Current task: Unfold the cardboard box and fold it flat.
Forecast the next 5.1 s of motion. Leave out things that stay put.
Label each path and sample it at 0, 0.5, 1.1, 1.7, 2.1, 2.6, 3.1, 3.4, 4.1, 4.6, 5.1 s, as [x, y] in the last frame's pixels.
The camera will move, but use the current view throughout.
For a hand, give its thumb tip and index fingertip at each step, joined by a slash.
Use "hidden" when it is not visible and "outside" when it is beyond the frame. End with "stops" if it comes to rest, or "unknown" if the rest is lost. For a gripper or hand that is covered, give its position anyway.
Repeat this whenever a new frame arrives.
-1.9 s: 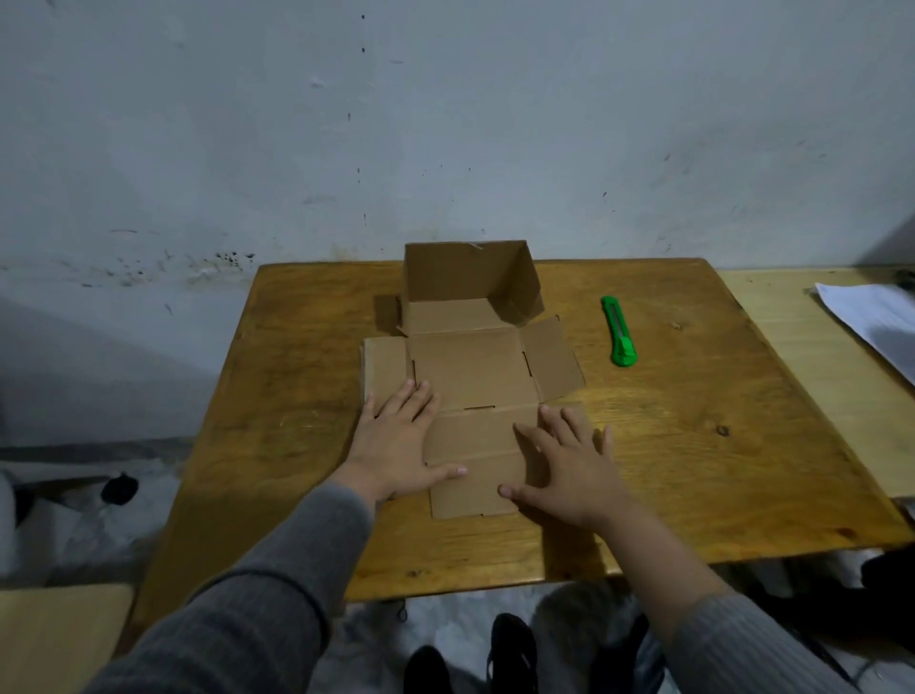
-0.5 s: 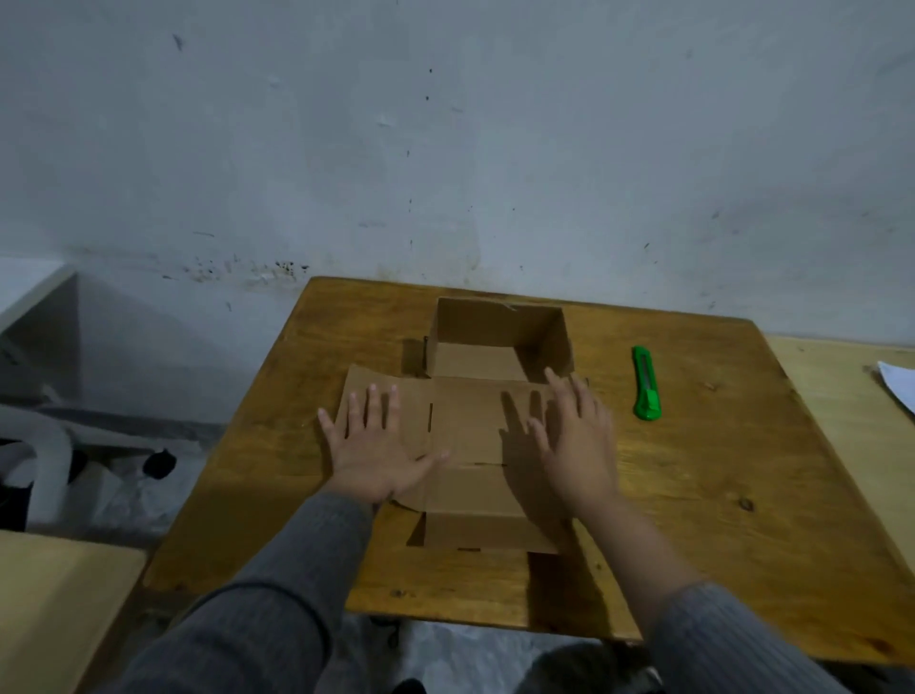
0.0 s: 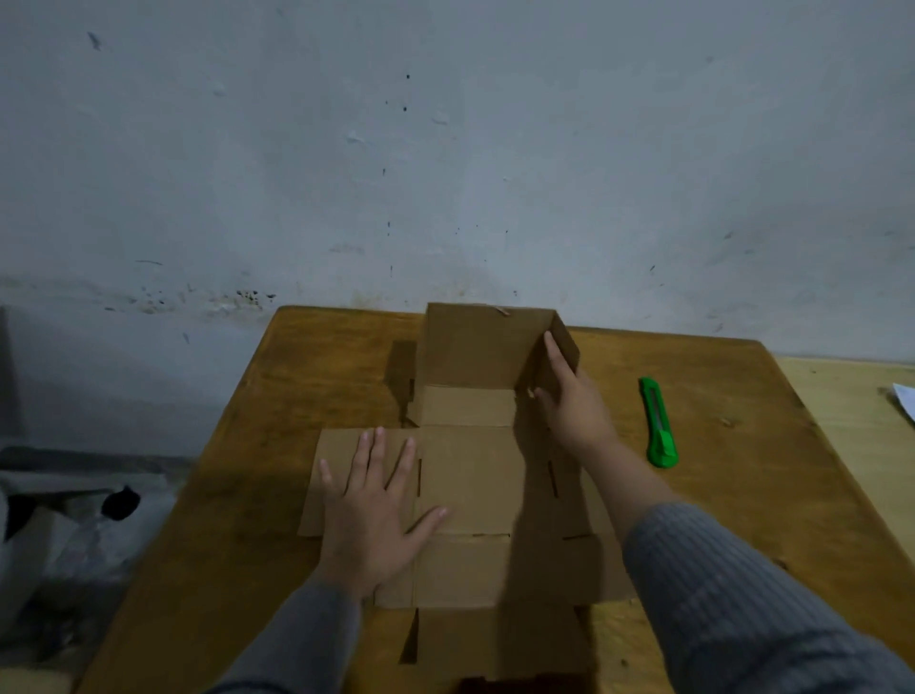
brown cardboard box: [479, 479] [479, 475] [483, 474] [480, 487] [479, 491] [482, 479] [495, 487] [497, 523] [500, 568] [496, 543] [492, 507]
left hand: [445, 501]/[407, 446] [452, 502]/[408, 429] [454, 503]/[391, 428] [447, 517]/[384, 442] [452, 569]/[382, 468] [445, 457]/[370, 386] [423, 395]/[428, 329] [411, 465]/[425, 386] [477, 495]/[452, 494] [492, 584]/[453, 509] [500, 552]/[469, 482]
right hand: [540, 389]/[547, 330] [557, 370]/[545, 319] [569, 386]/[596, 308] [587, 396]/[608, 326] [581, 415]/[602, 342] [581, 441]/[595, 363] [601, 422]/[618, 352] [622, 439]/[602, 396] [620, 518]/[592, 484] [583, 563]/[578, 509] [577, 514]/[630, 462]

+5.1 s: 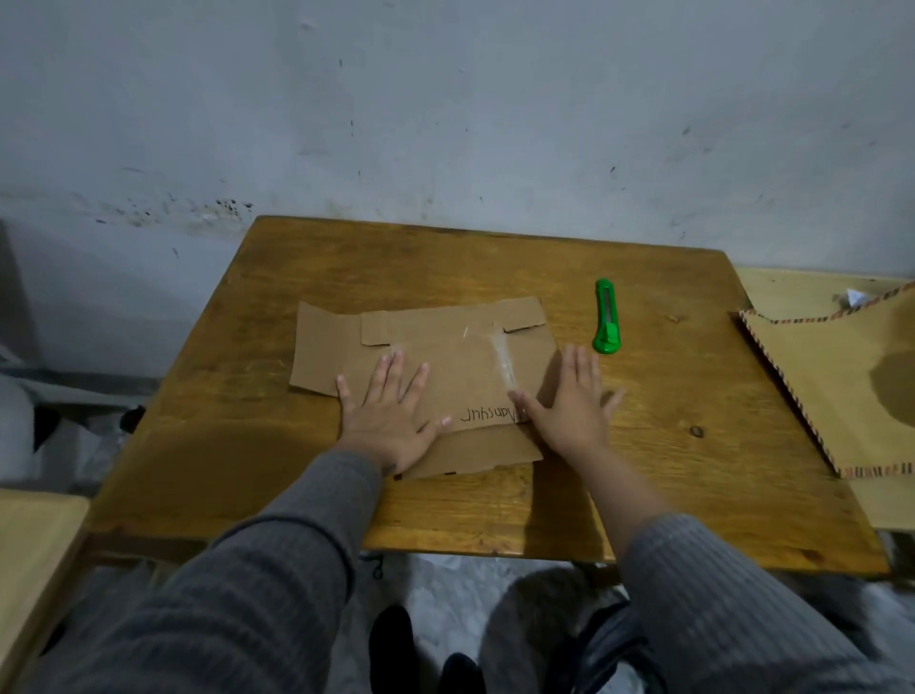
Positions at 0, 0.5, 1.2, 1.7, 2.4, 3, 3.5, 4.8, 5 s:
brown cardboard box: [443, 381] [443, 381] [437, 366] [445, 359] [436, 366] [420, 368] [410, 369] [447, 361] [448, 361]
left hand: [447, 414]/[424, 360] [427, 400]/[423, 360] [416, 390]/[402, 355] [455, 373]/[433, 327] [446, 375]/[431, 336] [427, 374]/[415, 331] [318, 366]/[238, 359] [454, 365]/[441, 329] [448, 367]/[442, 330]
right hand: [518, 386]/[571, 344] [558, 428]/[548, 370] [503, 392]/[535, 349] [499, 393]/[533, 354] [493, 363]/[509, 333] [458, 399]/[475, 354] [455, 402]/[476, 353] [462, 403]/[482, 354] [462, 403]/[487, 349]

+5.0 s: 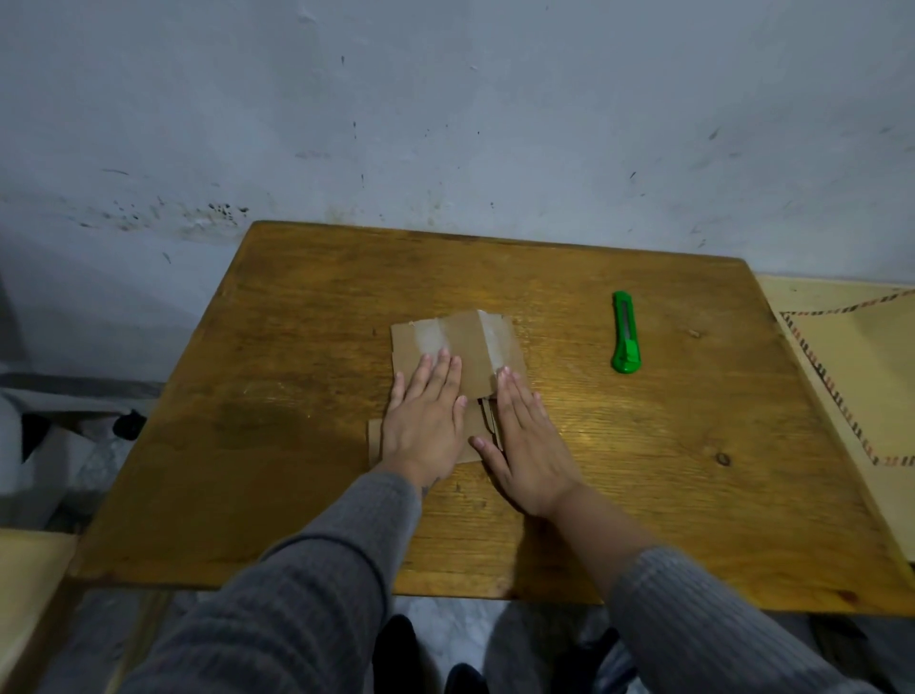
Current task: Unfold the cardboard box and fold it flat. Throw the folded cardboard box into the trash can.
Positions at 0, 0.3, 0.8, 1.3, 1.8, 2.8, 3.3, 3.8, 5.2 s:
brown cardboard box: [460, 385] [460, 388] [450, 389] [453, 387] [460, 388] [459, 389] [460, 387] [487, 413] outside
left hand: [460, 391]/[453, 350] [461, 391]/[454, 351] [385, 429]/[362, 400] [439, 419]/[420, 362] [446, 375]/[434, 336] [450, 381]/[438, 339] [448, 380]/[432, 345] [476, 409]/[434, 341] outside
right hand: [477, 434]/[502, 372] [477, 434]/[494, 377] [473, 430]/[491, 376] [473, 433]/[491, 377] [487, 412]/[488, 380] [474, 383]/[476, 343] [474, 380]/[482, 344] [504, 412]/[530, 339] outside

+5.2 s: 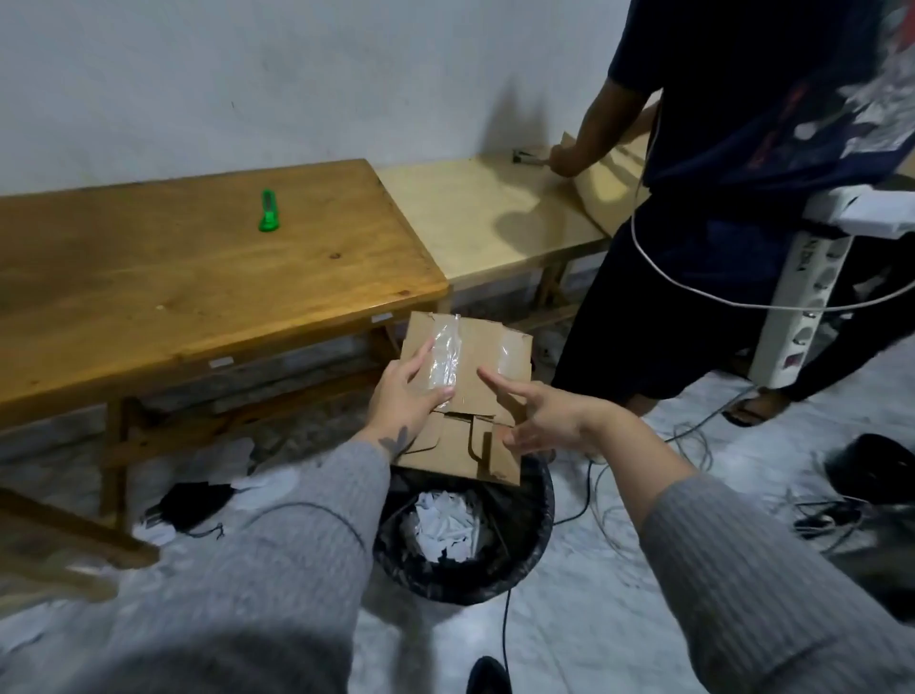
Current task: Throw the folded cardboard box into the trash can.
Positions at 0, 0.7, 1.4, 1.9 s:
brown cardboard box: [463, 396] [482, 441] [446, 505] [444, 517]
left hand: [453, 387]/[427, 332] [453, 479]/[446, 413] [427, 506]/[421, 495] [432, 521]/[426, 528]
right hand: [502, 447]/[470, 370] [510, 478]/[481, 414] [460, 512]/[454, 492] [450, 531]/[452, 510]

